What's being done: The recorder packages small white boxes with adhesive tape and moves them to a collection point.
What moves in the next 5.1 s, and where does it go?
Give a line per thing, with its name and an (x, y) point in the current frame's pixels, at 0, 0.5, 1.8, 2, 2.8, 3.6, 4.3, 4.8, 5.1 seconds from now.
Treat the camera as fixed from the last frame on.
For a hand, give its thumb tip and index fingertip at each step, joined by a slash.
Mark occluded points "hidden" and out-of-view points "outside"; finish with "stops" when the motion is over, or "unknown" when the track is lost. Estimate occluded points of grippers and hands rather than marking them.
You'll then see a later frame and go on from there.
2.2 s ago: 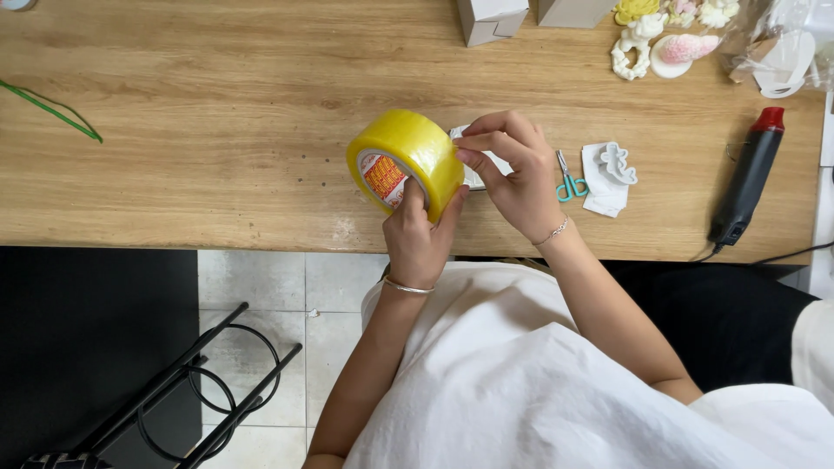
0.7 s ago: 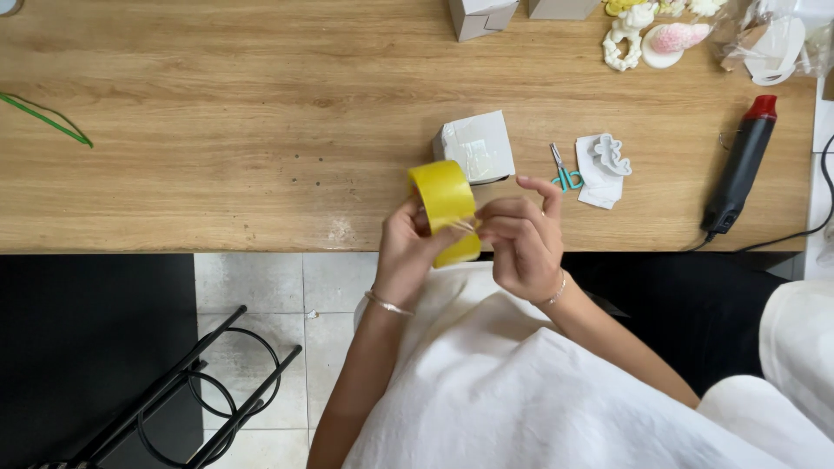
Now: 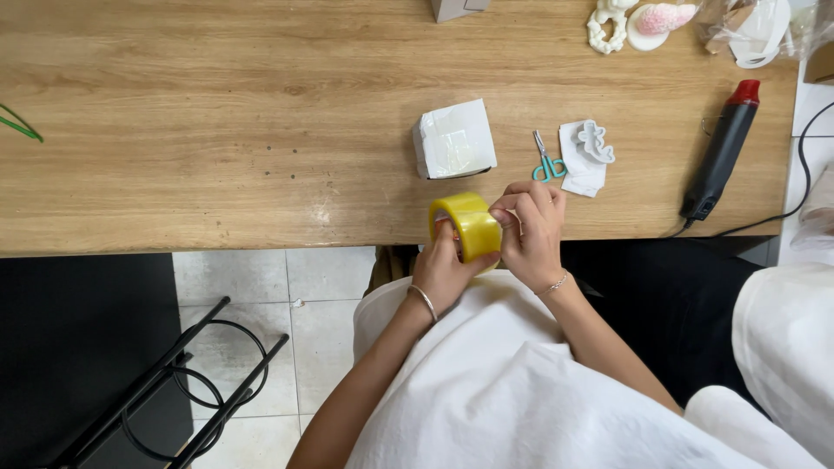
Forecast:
yellow adhesive tape roll: (465, 228) (470, 226) (474, 215) (474, 215) (474, 215) (473, 213) (476, 222) (471, 235) (469, 235)
small teal-handled scissors: (545, 160) (545, 160) (545, 160) (545, 160) hidden (543, 164) (504, 217) (523, 207) (533, 201)
left hand: (495, 256)/(447, 213) (478, 230)/(475, 220) (464, 176)/(452, 149) (468, 162)/(439, 134) (475, 183)/(469, 151) (486, 229)/(476, 123) (484, 223)/(474, 140) (475, 209)/(471, 142) (480, 207)/(473, 139)
right hand: (498, 209)/(497, 209) (487, 189)/(486, 188) (477, 138)/(480, 141) (473, 137)/(476, 141) (510, 120)/(529, 108) (539, 174)/(544, 175) (483, 230)/(514, 197) (477, 209)/(499, 198) (490, 201)/(493, 199)

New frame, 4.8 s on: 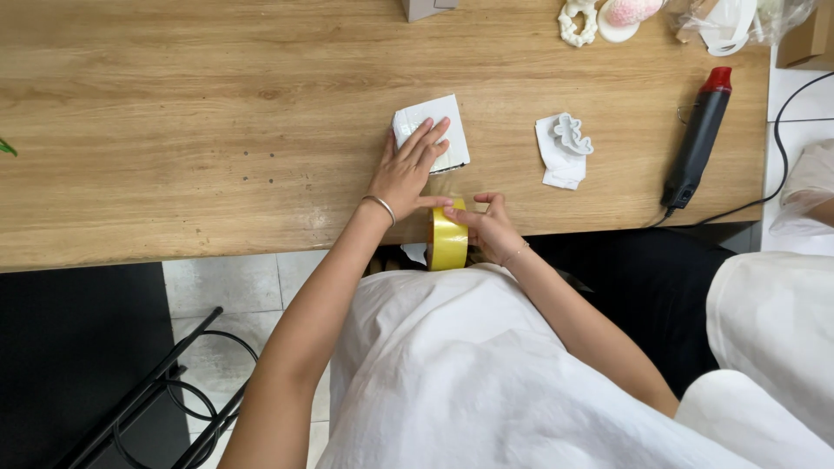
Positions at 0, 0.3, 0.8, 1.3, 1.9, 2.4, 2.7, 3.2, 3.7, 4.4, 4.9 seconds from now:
small teal-handled scissors: (497, 204) (508, 199) (524, 190) (537, 200) (526, 196) (484, 193) (483, 179) (475, 178) (461, 186) (496, 164) (503, 164)
left hand: (449, 208)/(442, 142) (453, 207)/(443, 139) (456, 223)/(442, 137) stops
right hand: (451, 209)/(475, 197) (465, 200)/(468, 198) (502, 197)/(521, 206) (525, 210)/(544, 206) (524, 205)/(539, 188) (491, 214)/(490, 178) (492, 197)/(486, 176) (488, 195)/(483, 178) (468, 201)/(470, 194) (501, 177)/(507, 155) (494, 187)/(514, 177)

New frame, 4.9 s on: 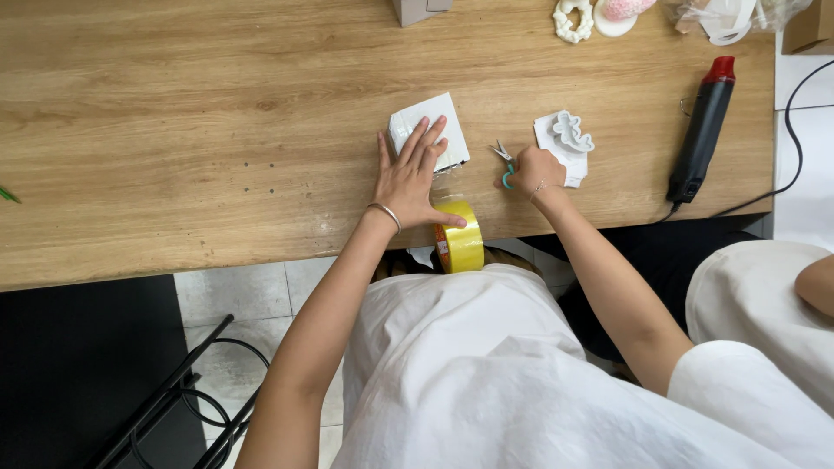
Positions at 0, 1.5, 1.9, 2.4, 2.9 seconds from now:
yellow adhesive tape roll: (457, 237) (549, 98) (527, 65) stops
left hand: (463, 232)/(442, 140) (439, 162)/(443, 144) (453, 177)/(441, 150) (450, 170)/(440, 145) (444, 165)/(425, 120)
right hand: (499, 187)/(519, 176) (536, 122)/(571, 83) (514, 99)/(525, 48) (460, 190)/(432, 99) (446, 178)/(414, 91)

